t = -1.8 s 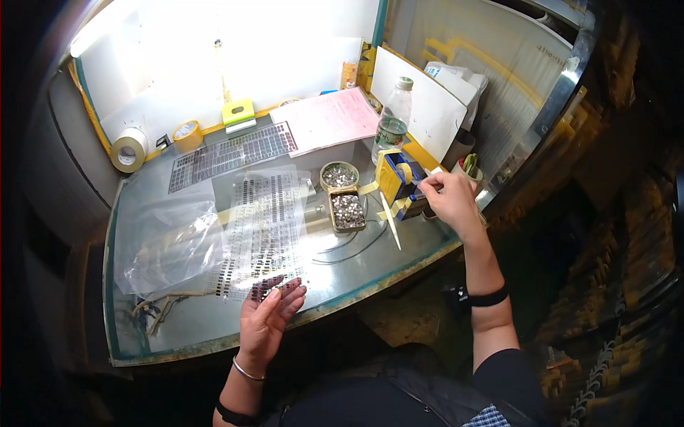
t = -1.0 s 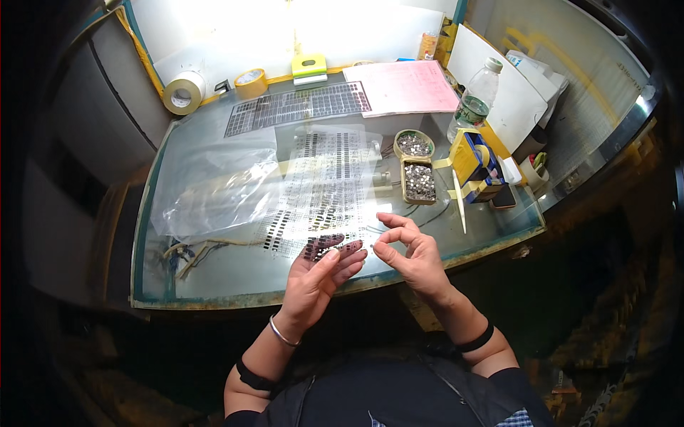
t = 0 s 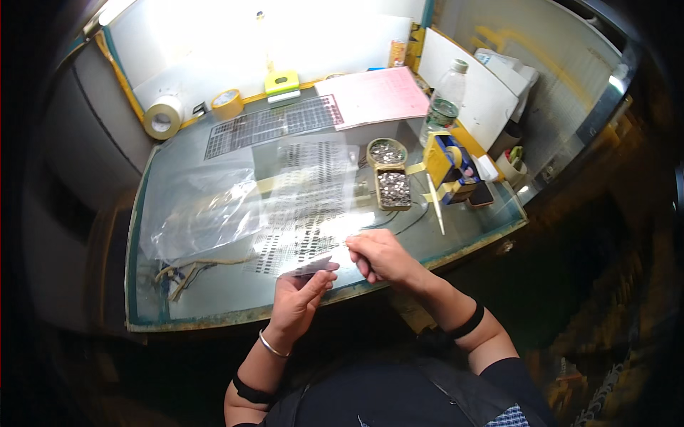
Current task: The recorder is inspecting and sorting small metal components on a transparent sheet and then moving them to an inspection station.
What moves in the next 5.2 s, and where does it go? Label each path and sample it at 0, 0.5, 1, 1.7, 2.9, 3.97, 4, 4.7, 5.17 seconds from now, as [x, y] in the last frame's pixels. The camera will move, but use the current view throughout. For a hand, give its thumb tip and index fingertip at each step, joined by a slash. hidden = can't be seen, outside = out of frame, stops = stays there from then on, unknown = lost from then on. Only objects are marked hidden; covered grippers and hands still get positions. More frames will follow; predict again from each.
small metal disc: hidden hidden [396, 191] [355, 230] [322, 258] hidden hidden hidden hidden
left hand: [316, 269]/[323, 258] [295, 255]/[315, 252] [301, 259]/[316, 257] [314, 260]/[326, 261] [313, 259]/[326, 261] [311, 260]/[325, 259] [311, 260]/[325, 259] [306, 262]/[319, 261] [306, 261]/[319, 260]
right hand: [344, 238]/[351, 263] [389, 199]/[391, 195] [399, 191]/[400, 188] [360, 232]/[360, 225] [331, 261]/[329, 254] [354, 272]/[334, 269] [352, 274]/[334, 270] [365, 262]/[362, 245] [464, 175]/[469, 179]

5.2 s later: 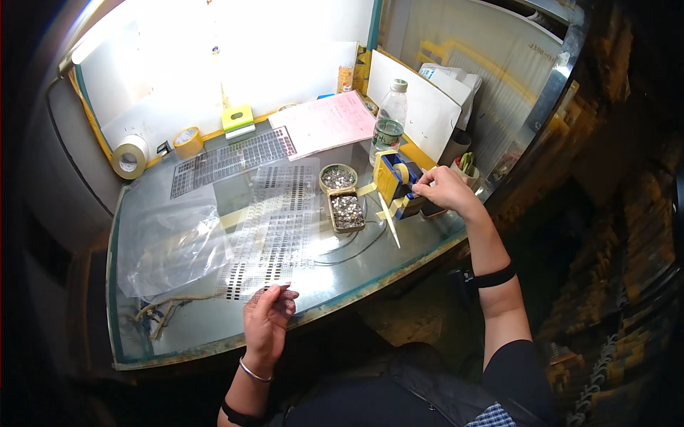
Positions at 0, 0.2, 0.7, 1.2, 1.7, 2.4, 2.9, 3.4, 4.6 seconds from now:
transparent printed film sheets: [269, 235] [270, 233] [277, 231] [268, 236] [267, 237] [263, 237] [259, 233] [251, 240] [76, 320]
small piece of clear tape: [411, 187] [414, 182] [360, 240] [309, 284] hidden hidden hidden hidden hidden
left hand: [273, 288]/[285, 286] [274, 288]/[285, 286] [280, 284]/[293, 283] [286, 281]/[299, 278] [286, 282]/[300, 276] [271, 287]/[278, 280] [272, 294]/[277, 289] [250, 306]/[251, 302] [88, 360]/[83, 344]
right hand: [416, 189]/[421, 192] [419, 181]/[423, 185] [366, 244]/[372, 236] [313, 288]/[315, 284] [320, 275]/[329, 263] [297, 285]/[306, 306] [290, 247]/[304, 259] [290, 246]/[309, 247] [63, 297]/[59, 315]

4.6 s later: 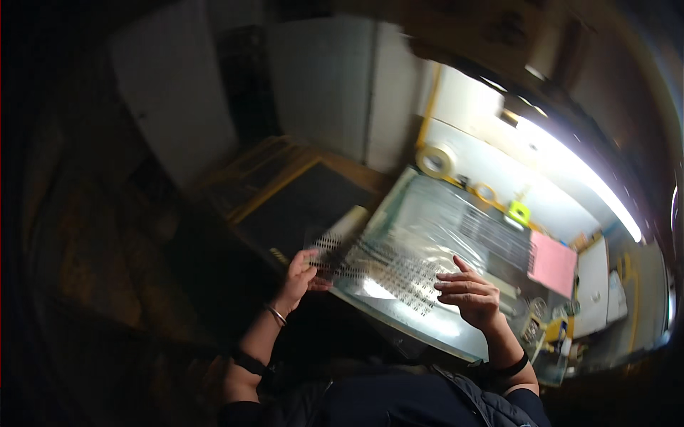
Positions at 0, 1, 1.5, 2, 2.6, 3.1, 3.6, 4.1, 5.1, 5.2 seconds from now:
transparent printed film sheets: [385, 272] [166, 205] [173, 146] [182, 120] [202, 100] [237, 68] [268, 56] [302, 48] [332, 44] [332, 46]
left hand: [315, 269]/[316, 252] [160, 243]/[168, 248] [164, 164]/[171, 177] [176, 133]/[182, 144] [203, 109]/[205, 113] [227, 65]/[230, 68] [257, 50]/[260, 54] [287, 53]/[289, 53] [330, 37]/[335, 38] [332, 37]/[336, 39]
right hand: [448, 293]/[439, 300] [168, 167]/[162, 165] [169, 121]/[168, 123] [182, 97]/[185, 100] [200, 83]/[201, 85] [250, 69]/[258, 68] [277, 61]/[282, 62] [305, 50]/[308, 50] [324, 51]/[332, 53] [323, 53]/[330, 55]

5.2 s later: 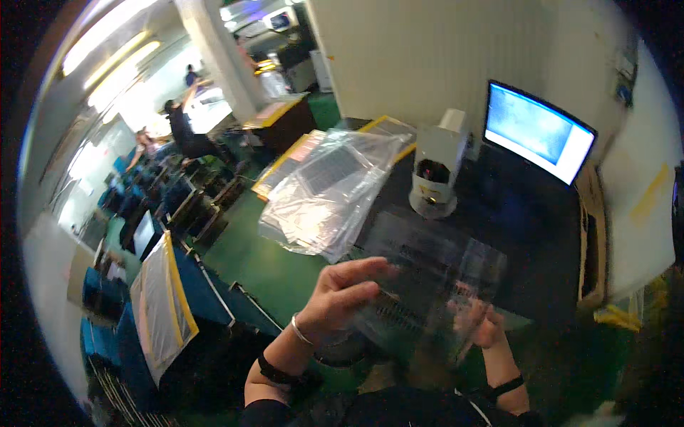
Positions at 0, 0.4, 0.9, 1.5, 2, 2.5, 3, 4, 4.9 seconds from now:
transparent printed film sheets: [427, 283] [428, 258] [435, 247] [436, 238] [439, 233] [439, 232] [439, 231] [445, 242] [453, 247]
left hand: [371, 285]/[381, 260] [368, 248]/[361, 229] [389, 263]/[390, 246] [411, 260]/[415, 242] [415, 253]/[419, 235] [416, 251]/[419, 233] [417, 251]/[418, 235] [408, 246]/[402, 222] unknown
right hand: [490, 306]/[464, 285] [482, 293]/[482, 282] [475, 270]/[481, 267] [476, 252]/[483, 251] [479, 249]/[486, 249] [479, 247]/[484, 248] [479, 248]/[485, 249] [491, 267]/[499, 253] [493, 264]/[500, 252]

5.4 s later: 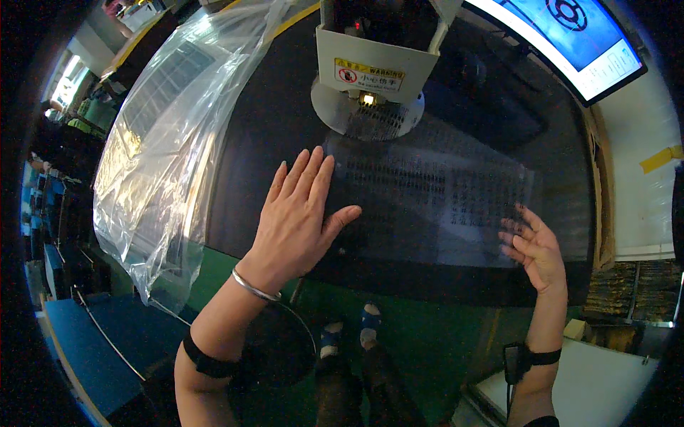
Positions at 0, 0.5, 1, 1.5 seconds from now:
transparent printed film sheets: [427, 187] [496, 276] [602, 372] [600, 373]
right hand: [517, 238]/[519, 207] [569, 316]/[568, 297] [581, 407]/[594, 397] [604, 375]/[606, 371]

